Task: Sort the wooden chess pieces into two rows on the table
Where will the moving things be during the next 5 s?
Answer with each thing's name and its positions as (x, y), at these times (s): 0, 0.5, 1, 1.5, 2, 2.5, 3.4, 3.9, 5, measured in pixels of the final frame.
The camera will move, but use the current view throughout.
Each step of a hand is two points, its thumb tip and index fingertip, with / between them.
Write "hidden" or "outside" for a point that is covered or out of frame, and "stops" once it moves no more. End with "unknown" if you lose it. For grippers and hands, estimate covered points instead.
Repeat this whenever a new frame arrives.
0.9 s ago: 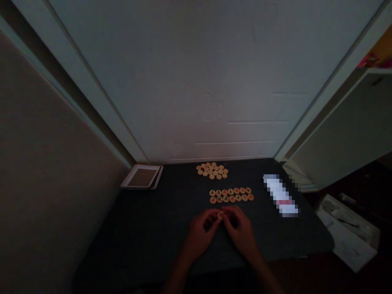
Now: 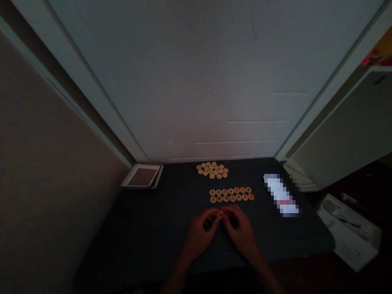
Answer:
right hand: (224, 217)/(221, 211) (222, 218)/(219, 214) (220, 221)/(217, 212) (222, 219)/(218, 211) (224, 217)/(220, 211) (224, 217)/(220, 211) (220, 222)/(217, 213) (221, 220)/(218, 214) (219, 219)/(218, 220)

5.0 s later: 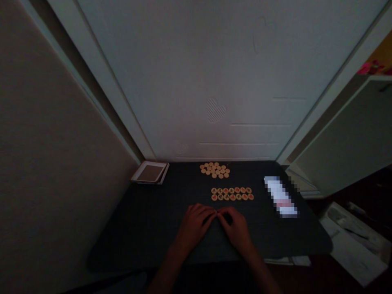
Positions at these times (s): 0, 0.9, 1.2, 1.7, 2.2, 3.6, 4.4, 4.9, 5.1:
round wooden chess piece: (216, 213) (207, 191) stops
round wooden chess piece: (203, 171) (203, 171) (203, 171) (203, 170) (200, 174) (218, 211) stops
left hand: (214, 217)/(218, 215) (208, 194)/(210, 192) (208, 194)/(209, 191) (200, 173)/(201, 170) (201, 177)/(202, 175) (217, 213)/(219, 212) stops
right hand: (219, 215)/(218, 215) (224, 210)/(225, 220) (227, 209)/(226, 214) (222, 212)/(224, 217) (223, 211)/(223, 218) (220, 216)/(219, 215) (220, 216)/(219, 214) (221, 215)/(218, 209) (221, 215)/(219, 209)

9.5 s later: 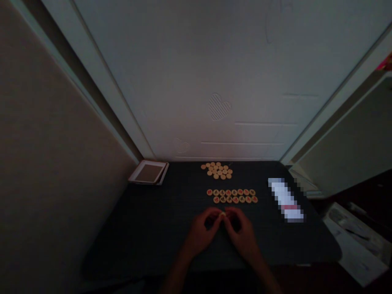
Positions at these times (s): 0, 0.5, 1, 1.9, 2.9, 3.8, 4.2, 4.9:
round wooden chess piece: (222, 215) (221, 218) (218, 212) (210, 200) stops
round wooden chess piece: (230, 171) (230, 171) (230, 171) (230, 171) (230, 171) (230, 172) (236, 173) (227, 207)
left hand: (222, 218)/(224, 214) (223, 223)/(224, 215) (219, 216)/(219, 210) (210, 205)/(208, 196) (211, 204)/(211, 190) (205, 195)/(202, 196) (204, 194)/(202, 196) (215, 207)/(216, 207)
right hand: (225, 218)/(225, 211) (224, 218)/(224, 215) (228, 216)/(224, 214) (229, 216)/(224, 215) (228, 215)/(224, 214) (236, 173)/(230, 170) (237, 177)/(233, 174) (230, 210)/(225, 203)

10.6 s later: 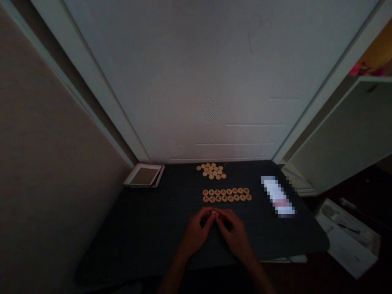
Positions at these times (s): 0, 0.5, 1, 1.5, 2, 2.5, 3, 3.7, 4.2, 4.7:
round wooden chess piece: (214, 214) (215, 214) (215, 213) (207, 205) (197, 192) (197, 193) (198, 193) stops
left hand: (215, 215)/(218, 211) (216, 216)/(217, 211) (216, 217)/(219, 210) (210, 207)/(209, 203) (198, 192)/(199, 190) (196, 190)/(197, 189) (199, 195)/(200, 190) (200, 191)/(200, 185) (205, 179)/(208, 176) (204, 180)/(202, 180)

